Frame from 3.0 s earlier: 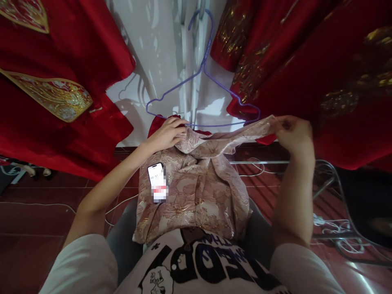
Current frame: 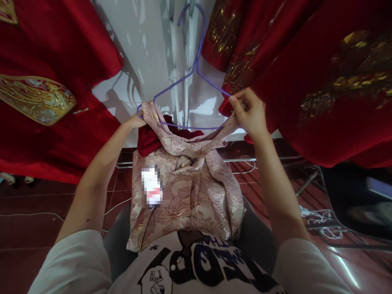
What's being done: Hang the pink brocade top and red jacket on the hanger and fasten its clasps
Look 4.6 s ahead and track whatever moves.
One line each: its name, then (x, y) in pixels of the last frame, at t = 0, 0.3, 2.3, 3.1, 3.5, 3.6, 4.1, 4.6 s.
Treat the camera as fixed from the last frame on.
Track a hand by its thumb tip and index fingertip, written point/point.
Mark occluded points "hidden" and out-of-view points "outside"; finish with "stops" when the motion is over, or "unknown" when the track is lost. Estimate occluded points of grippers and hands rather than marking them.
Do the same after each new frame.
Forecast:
pink brocade top: (189, 188) (189, 188) (187, 201) stops
red jacket with clasps: (150, 139) (141, 135) (184, 115) (193, 120) (189, 116) (190, 117) (188, 124) (188, 123)
left hand: (155, 118)/(150, 117) (138, 100)/(132, 106) (163, 108)/(156, 109) (166, 113)/(160, 115) (162, 115)/(157, 114) (160, 115)/(157, 114) (187, 114)/(189, 117) (184, 132)/(184, 132)
right hand: (229, 98)/(229, 100) (230, 100)/(229, 103) (236, 91)/(228, 77) (221, 114)/(231, 118) (212, 112)/(214, 115) (216, 110)/(217, 110) (191, 115)/(190, 119) (190, 129)/(190, 122)

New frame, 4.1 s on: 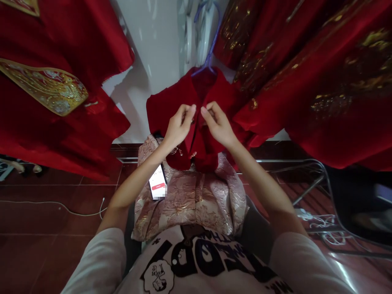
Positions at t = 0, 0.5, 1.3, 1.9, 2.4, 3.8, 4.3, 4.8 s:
left hand: (196, 109)/(198, 112) (192, 127)/(192, 127) (198, 127)/(196, 130) (200, 125)/(202, 127) (184, 132)/(186, 131) (178, 136)/(179, 132) (179, 135)/(179, 132) (177, 141)/(176, 137)
right hand: (202, 109)/(199, 114) (199, 123)/(199, 117) (201, 128)/(203, 117) (201, 130)/(201, 110) (204, 145)/(200, 127) (184, 139)/(186, 129) (183, 134)/(185, 133) (186, 136)/(184, 135)

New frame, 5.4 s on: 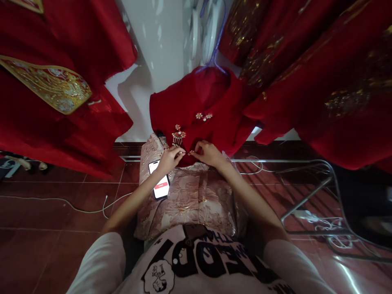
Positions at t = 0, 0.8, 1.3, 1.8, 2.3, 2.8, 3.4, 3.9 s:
left hand: (183, 154)/(186, 153) (187, 156)/(184, 153) (184, 156)/(184, 153) (184, 157)/(183, 151) (186, 158)/(185, 158) (188, 148)/(184, 142) (191, 133)/(191, 133) (206, 119)/(205, 115)
right hand: (193, 153)/(195, 152) (190, 159)/(184, 154) (188, 162)/(182, 157) (194, 155)/(189, 150) (200, 150)/(194, 145) (201, 150)/(195, 145) (202, 151)/(196, 146) (202, 152)/(197, 148)

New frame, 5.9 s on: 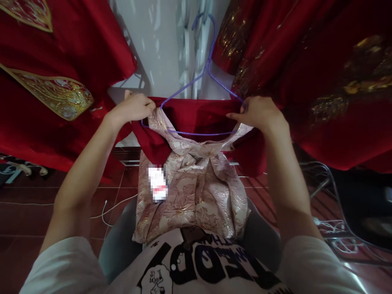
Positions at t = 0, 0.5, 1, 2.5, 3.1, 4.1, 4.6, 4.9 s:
red jacket with clasps: (196, 121) (158, 148) stops
left hand: (152, 107)/(149, 117) (162, 104)/(159, 111) unknown
right hand: (226, 117)/(238, 114) (241, 112)/(235, 112) unknown

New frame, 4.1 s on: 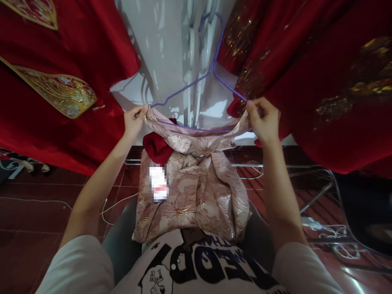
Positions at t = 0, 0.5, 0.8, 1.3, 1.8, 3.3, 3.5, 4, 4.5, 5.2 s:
red jacket with clasps: (157, 145) (157, 145) (157, 146) (157, 146) (149, 134) (181, 120) (193, 115) (199, 113) (203, 118) (200, 117)
left hand: (147, 105)/(149, 109) (160, 96)/(163, 106) unknown
right hand: (248, 102)/(245, 110) (248, 103)/(245, 111) (247, 102)/(245, 111) (247, 103)/(244, 111) (246, 104)/(245, 114) (207, 126)/(208, 122) (224, 99)/(223, 91) (277, 100)/(273, 89) (228, 109)/(240, 115) (206, 120)/(209, 125)

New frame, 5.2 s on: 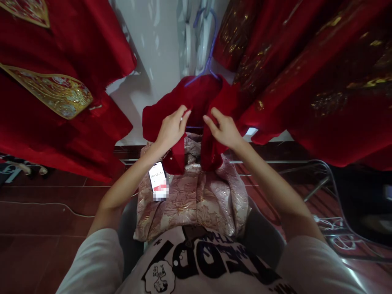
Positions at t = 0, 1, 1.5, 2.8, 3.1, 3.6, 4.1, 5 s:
left hand: (193, 115)/(191, 118) (189, 132)/(188, 129) (195, 131)/(195, 131) (172, 134)/(176, 134) (182, 141)/(185, 136) stops
right hand: (204, 117)/(207, 123) (197, 131)/(201, 124) (199, 128)/(201, 124) (232, 131)/(237, 118) (229, 123)/(234, 111) (187, 144)/(189, 132) (183, 141)/(187, 132) (187, 142)/(188, 133)

